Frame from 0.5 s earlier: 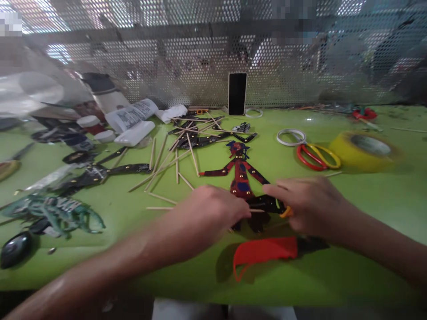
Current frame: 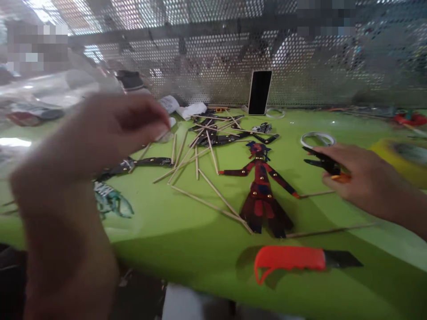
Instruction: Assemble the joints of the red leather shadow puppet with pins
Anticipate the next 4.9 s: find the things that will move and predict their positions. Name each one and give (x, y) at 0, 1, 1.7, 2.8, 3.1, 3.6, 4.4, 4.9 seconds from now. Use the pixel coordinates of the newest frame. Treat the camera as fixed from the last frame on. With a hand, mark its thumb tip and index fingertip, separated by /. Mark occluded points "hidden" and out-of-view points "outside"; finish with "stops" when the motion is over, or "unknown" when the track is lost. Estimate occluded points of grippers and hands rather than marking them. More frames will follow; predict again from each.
black pliers with orange handles: (330, 165) (313, 179) (293, 210) (292, 210) (292, 213) (301, 182) (303, 176) (303, 176)
bamboo stick: (195, 213) (130, 222) (257, 202) (255, 201) (192, 199) (184, 183) (192, 185) (195, 182)
long jointed bamboo rod: (206, 204) (199, 238) stops
right hand: (322, 170)/(310, 151) (305, 181)/(290, 166) (313, 212)/(287, 195) (305, 213)/(287, 205) (293, 216)/(283, 214) (290, 188)/(281, 169) (316, 180)/(340, 208) (314, 191)/(302, 172)

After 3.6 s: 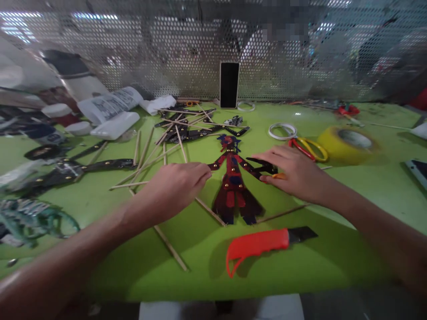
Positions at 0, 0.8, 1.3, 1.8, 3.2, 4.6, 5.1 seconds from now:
bamboo stick: (145, 183) (155, 184) (159, 180) (237, 194) (252, 170) (267, 170) (266, 173)
left hand: (209, 174)/(207, 178) (211, 188)/(212, 196) (214, 188)/(214, 195) (222, 210)/(239, 216) (58, 156)/(60, 155) (68, 144)/(63, 138) (79, 142)/(76, 136)
right hand: (259, 175)/(251, 157) (278, 163)/(298, 187) (277, 175)/(266, 157) (229, 198)/(208, 174) (249, 174)/(242, 172) (261, 170)/(252, 173) (258, 174)/(252, 176)

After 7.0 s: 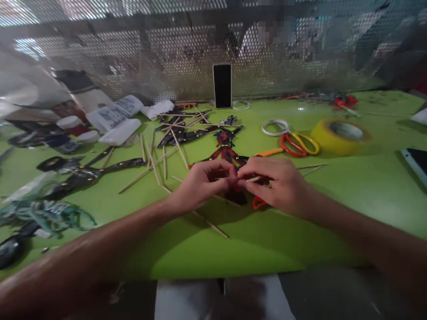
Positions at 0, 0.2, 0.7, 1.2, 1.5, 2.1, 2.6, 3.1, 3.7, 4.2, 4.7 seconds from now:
bamboo stick: (255, 180) (264, 182) (268, 188) (288, 187) (290, 189) (271, 215) (271, 212) (275, 211) (275, 200) (271, 203) (257, 182)
left hand: (241, 185)/(236, 180) (242, 186)/(236, 184) (242, 186)/(238, 186) (239, 187)/(240, 185) (238, 192)/(241, 196) (230, 199)/(239, 205) (234, 198)/(241, 203) (234, 194)/(245, 203) (235, 194)/(242, 199) (231, 193)/(237, 198) (225, 181)/(233, 184)
right hand: (241, 181)/(240, 182) (244, 182)/(242, 185) (247, 185)/(235, 184) (249, 185)/(244, 191) (246, 189)/(246, 193) (238, 205)/(245, 202) (240, 201)/(246, 200) (243, 199)/(252, 200) (245, 200)/(246, 198) (242, 200)/(246, 192) (247, 186)/(235, 167)

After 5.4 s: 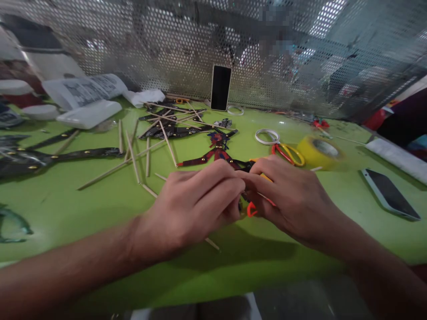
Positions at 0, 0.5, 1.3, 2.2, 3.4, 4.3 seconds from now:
red leather shadow puppet: (222, 158) (222, 158) (222, 158) (222, 158) (230, 167) (229, 173)
bamboo stick: (314, 170) (310, 169) (320, 169) (282, 196) (282, 198) hidden
long jointed bamboo rod: (208, 241) (208, 241) (208, 241) (208, 241) (168, 176) (170, 177)
left hand: (230, 189)/(234, 198) (233, 191)/(236, 201) (239, 196)/(238, 208) (232, 189)/(243, 194) (225, 203)/(236, 209) (233, 206)/(246, 219)
right hand: (250, 189)/(233, 177) (248, 193)/(243, 195) (245, 197)/(242, 192) (246, 197)/(247, 194) (258, 212)/(261, 218) (254, 214)/(259, 219)

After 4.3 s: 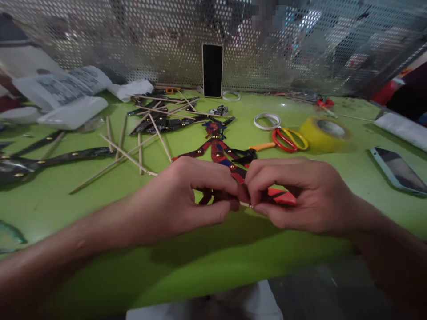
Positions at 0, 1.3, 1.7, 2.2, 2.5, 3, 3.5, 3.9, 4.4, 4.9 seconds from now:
red leather shadow puppet: (225, 164) (223, 164) (224, 163) (223, 163) (222, 151) stops
long jointed bamboo rod: (153, 174) (157, 177) (157, 177) (156, 174) (156, 171) (221, 197) (167, 170) (172, 168) (180, 169) (178, 174)
left hand: (232, 199)/(247, 212) (233, 205)/(253, 221) (232, 203)/(249, 214) (234, 199)/(246, 209) (235, 186)/(243, 193) (234, 191)/(248, 196) (232, 194)/(247, 197) (231, 193)/(245, 197) (235, 189)/(250, 196) (239, 188)/(253, 203)
right hand: (255, 206)/(261, 211) (257, 210)/(262, 215) (253, 209)/(260, 210) (254, 202)/(259, 205) (252, 190)/(256, 193) (255, 191)/(252, 198) (250, 191)/(250, 204) (254, 191)/(251, 202) (260, 190)/(254, 201) (258, 191)/(258, 205)

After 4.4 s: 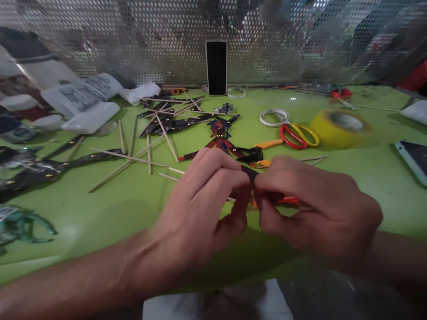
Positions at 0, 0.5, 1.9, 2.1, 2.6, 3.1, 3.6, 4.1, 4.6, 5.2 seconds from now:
red leather shadow puppet: (225, 149) (224, 151) (224, 146) (224, 150) (223, 149) (228, 154) (229, 157) stops
bamboo stick: hidden hidden (282, 184) (280, 182) (349, 173) (352, 179) (318, 182) (287, 184) hidden hidden
long jointed bamboo rod: (179, 171) (176, 174) (175, 165) (174, 167) (164, 169) (158, 175) (154, 185) (148, 192) hidden hidden
left hand: (237, 189)/(251, 197) (241, 189)/(255, 203) (237, 187)/(248, 189) (230, 190)/(245, 188) (230, 182)/(242, 182) (237, 182)/(238, 190) (235, 186)/(240, 198) (237, 190)/(243, 199) (244, 203)/(246, 213) (245, 196)/(241, 206)
right hand: (262, 190)/(255, 201) (260, 191)/(259, 206) (258, 190)/(254, 191) (258, 184)/(258, 189) (256, 178)/(252, 183) (256, 181)/(254, 189) (253, 188)/(255, 192) (256, 186)/(253, 193) (254, 198)/(256, 204) (249, 192)/(249, 197)

